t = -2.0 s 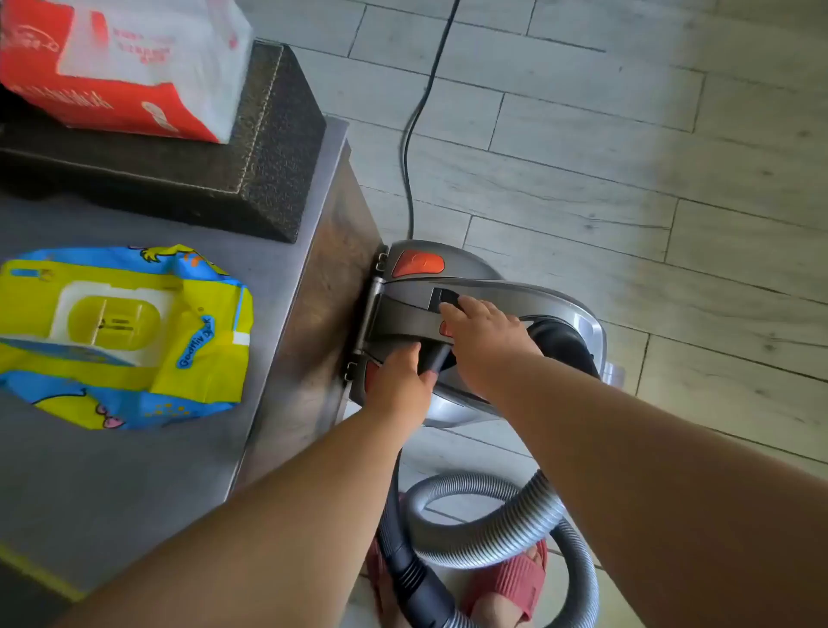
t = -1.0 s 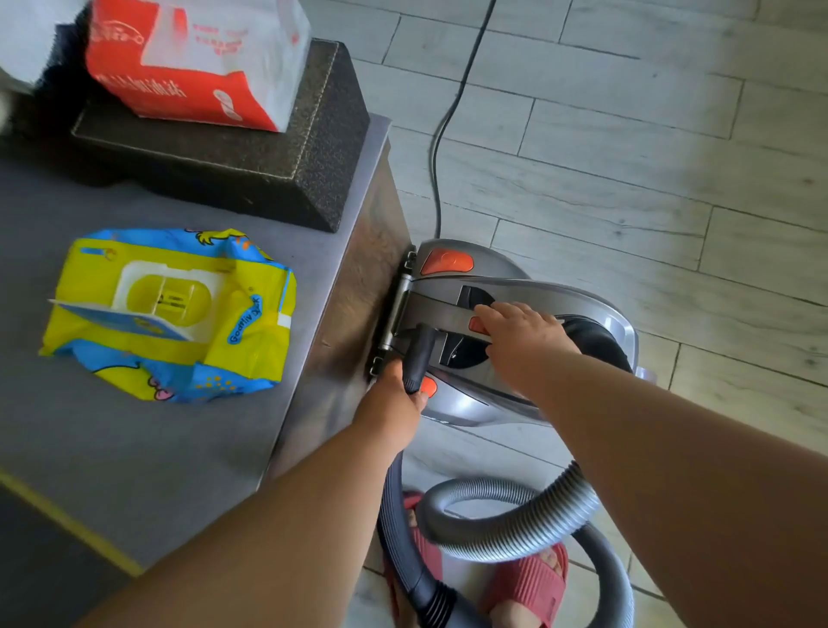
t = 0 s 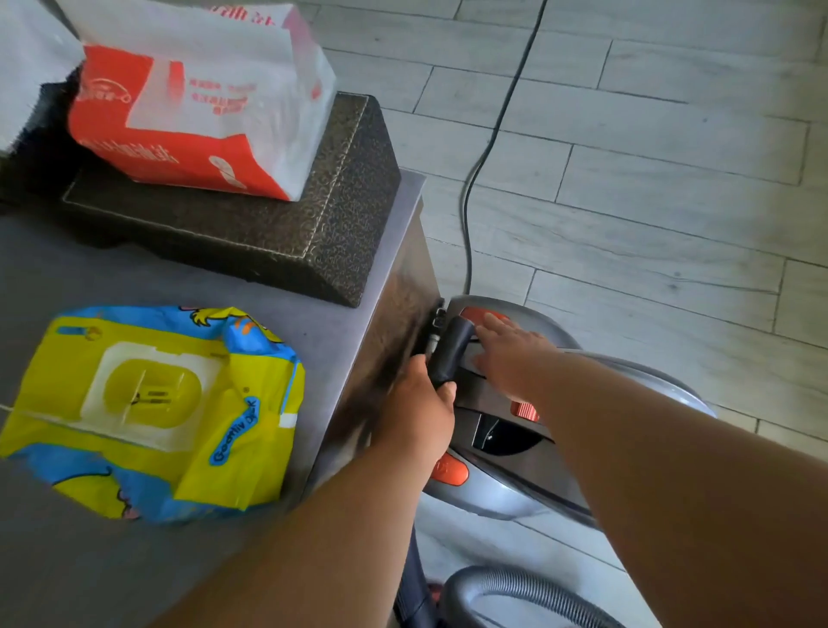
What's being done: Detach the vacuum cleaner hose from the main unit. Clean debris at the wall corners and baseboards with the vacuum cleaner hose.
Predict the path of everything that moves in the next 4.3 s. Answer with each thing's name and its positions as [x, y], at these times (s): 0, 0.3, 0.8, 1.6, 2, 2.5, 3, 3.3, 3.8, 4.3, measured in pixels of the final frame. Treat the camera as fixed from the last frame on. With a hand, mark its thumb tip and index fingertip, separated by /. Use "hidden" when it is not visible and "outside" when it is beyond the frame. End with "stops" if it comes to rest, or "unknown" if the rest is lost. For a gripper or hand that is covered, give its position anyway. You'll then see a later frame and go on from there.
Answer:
gray vacuum hose with black handle: [411, 570] [413, 573] [411, 566] [440, 619] outside outside outside outside hidden hidden
silver canister vacuum cleaner: [550, 414] [550, 414] [550, 414] [563, 417] [610, 438] [641, 457] [673, 453] stops
left hand: [448, 374]/[425, 349] [443, 382]/[421, 356] [438, 380]/[414, 355] [468, 402]/[451, 397] [517, 429]/[499, 422] [570, 452]/[549, 448] outside/[771, 454] unknown
right hand: [474, 351]/[472, 321] [490, 370]/[478, 335] [489, 346]/[482, 327] [541, 434]/[494, 363] [596, 454]/[546, 382] [635, 474]/[587, 393] outside/[760, 595] outside unknown

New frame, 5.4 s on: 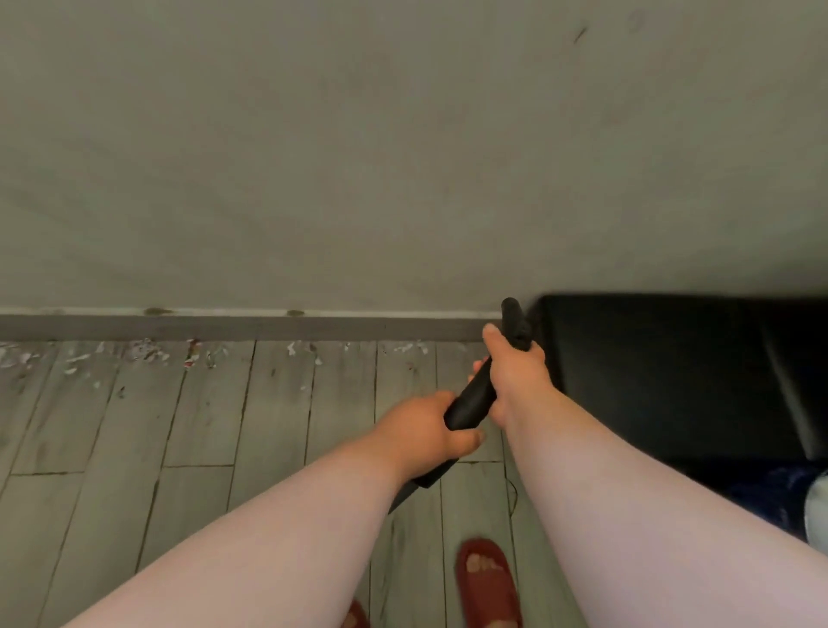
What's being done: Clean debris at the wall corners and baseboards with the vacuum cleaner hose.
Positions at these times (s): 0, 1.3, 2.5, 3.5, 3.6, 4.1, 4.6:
gray vacuum hose with black handle: [476, 395] [463, 385] [420, 421] [460, 417] [466, 416] [483, 405] [433, 414]
left hand: [486, 432]/[466, 424] [472, 406]/[455, 407] [429, 443]/[415, 443] [471, 436]/[459, 436] [477, 440]/[465, 432] [487, 434]/[478, 419] [442, 445]/[430, 433]
right hand: [489, 328]/[513, 334] [468, 349]/[476, 338] [428, 381]/[440, 368] [469, 383]/[482, 376] [476, 379]/[491, 375] [490, 371]/[499, 368] [435, 377]/[445, 373]

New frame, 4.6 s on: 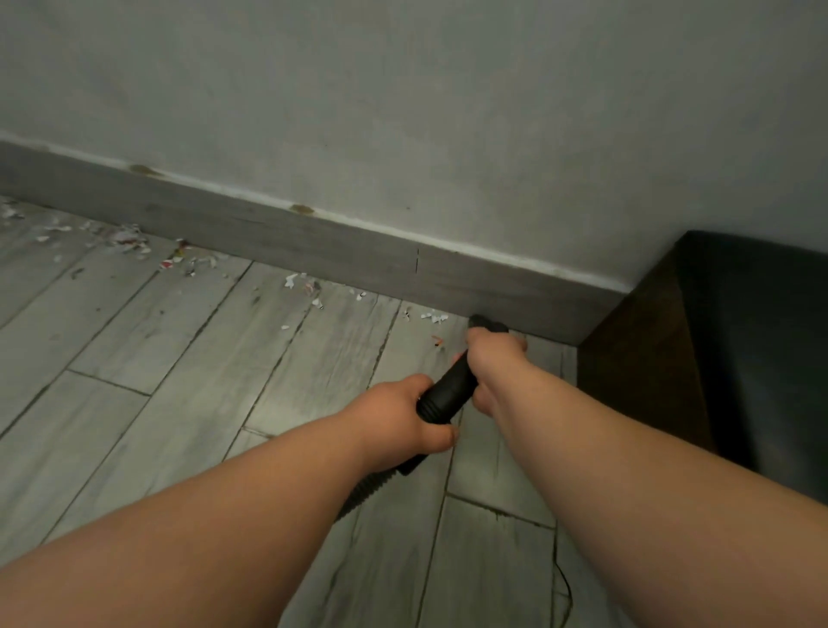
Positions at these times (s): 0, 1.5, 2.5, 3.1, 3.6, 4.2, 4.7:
gray vacuum hose with black handle: [453, 387] [351, 400] [314, 372] [290, 397] [292, 435] [256, 450] [361, 402]
left hand: [457, 429]/[440, 407] [346, 447]/[330, 428] [317, 409]/[301, 397] [302, 430]/[280, 422] [314, 473]/[269, 464] [268, 525]/[223, 507] [368, 471]/[336, 443]
right hand: [471, 336]/[487, 341] [373, 343]/[395, 350] [314, 320]/[332, 321] [278, 338]/[301, 333] [271, 395]/[287, 379] [239, 398]/[259, 386] [354, 348]/[361, 351]

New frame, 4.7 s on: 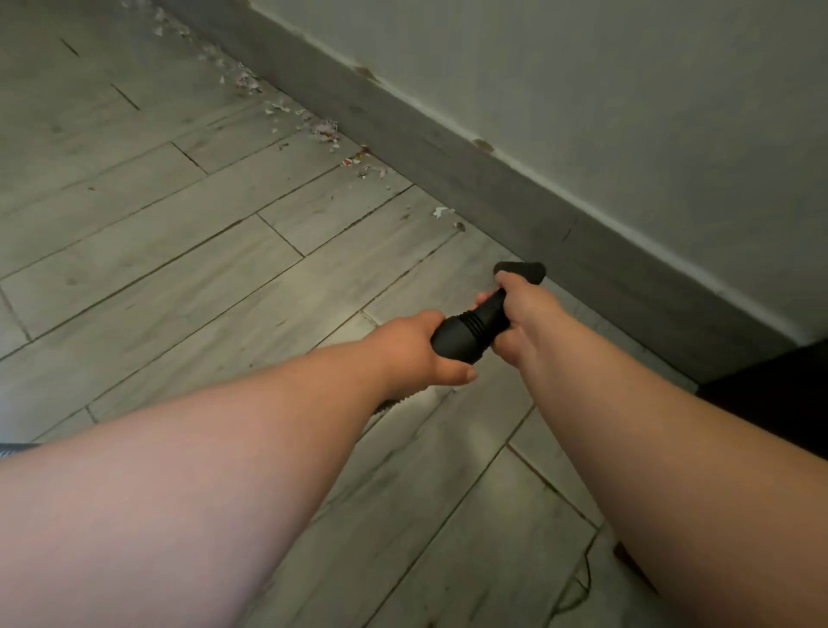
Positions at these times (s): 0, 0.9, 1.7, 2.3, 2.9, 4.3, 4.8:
gray vacuum hose with black handle: [483, 321] [499, 505] [482, 498] [596, 391] [490, 324] [641, 338] [769, 350]
left hand: [475, 370]/[453, 340] [484, 612]/[447, 543] [459, 600]/[432, 528] [584, 431]/[567, 383] [483, 362]/[466, 320] [614, 400]/[612, 321] [784, 408]/[761, 322]
right hand: [492, 276]/[492, 286] [520, 441]/[529, 440] [512, 446]/[528, 449] [649, 362]/[667, 381] [532, 290]/[563, 300] [709, 284]/[756, 317] outside

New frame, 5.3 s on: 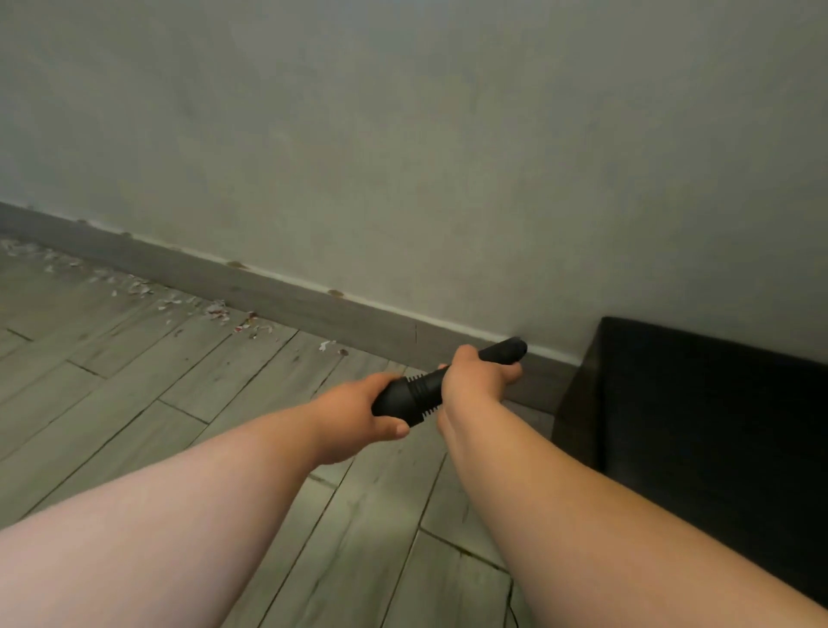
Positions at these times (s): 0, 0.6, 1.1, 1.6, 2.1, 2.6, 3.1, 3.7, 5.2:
gray vacuum hose with black handle: [431, 388] [472, 404] [405, 383] [280, 362] [220, 348] [231, 352] [327, 406] [446, 456] [295, 408]
left hand: [408, 425]/[406, 379] [445, 444]/[449, 396] [375, 417]/[383, 372] [254, 391]/[264, 352] [202, 377]/[205, 345] [212, 385]/[216, 354] [315, 442]/[325, 400] [428, 491]/[423, 457] [277, 434]/[273, 411]
right hand: [465, 357]/[509, 363] [505, 374]/[551, 378] [434, 353]/[481, 356] [313, 329]/[365, 329] [246, 312]/[296, 302] [246, 313]/[292, 300] [354, 377]/[411, 375] [472, 434]/[522, 445] [310, 382]/[349, 379]

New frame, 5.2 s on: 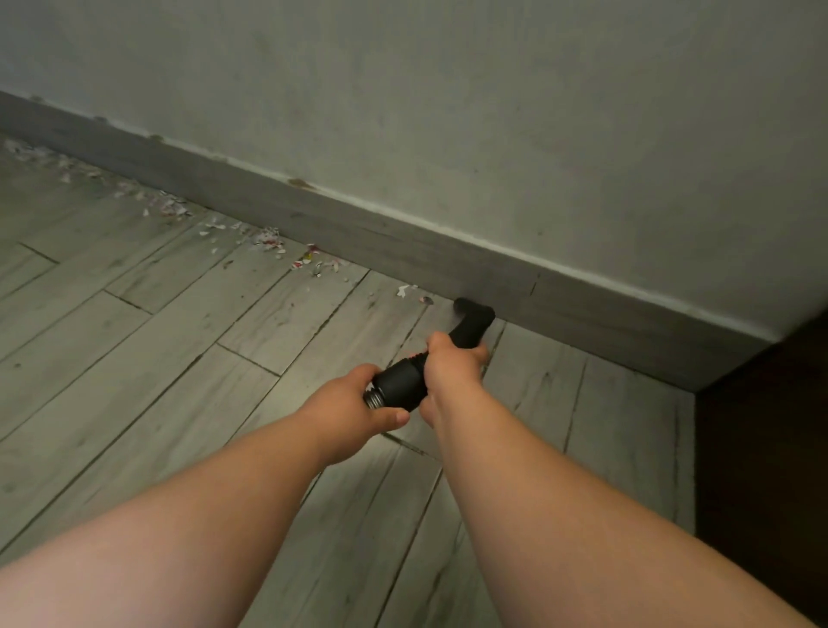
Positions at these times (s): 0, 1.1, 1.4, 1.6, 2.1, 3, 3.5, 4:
gray vacuum hose with black handle: [414, 375] [697, 481] [651, 458] [593, 427] [453, 392] [536, 379] [773, 417] [679, 386]
left hand: [406, 411]/[390, 379] [718, 534]/[669, 481] [671, 503]/[625, 456] [604, 468]/[563, 432] [454, 427]/[428, 398] [547, 430]/[514, 386] [822, 493]/[741, 409] [701, 442]/[656, 377]
right hand: [430, 343]/[470, 340] [719, 449]/[763, 456] [684, 432]/[738, 440] [626, 401]/[680, 409] [481, 362]/[536, 364] [564, 338]/[615, 336] outside [731, 353]/[812, 370]

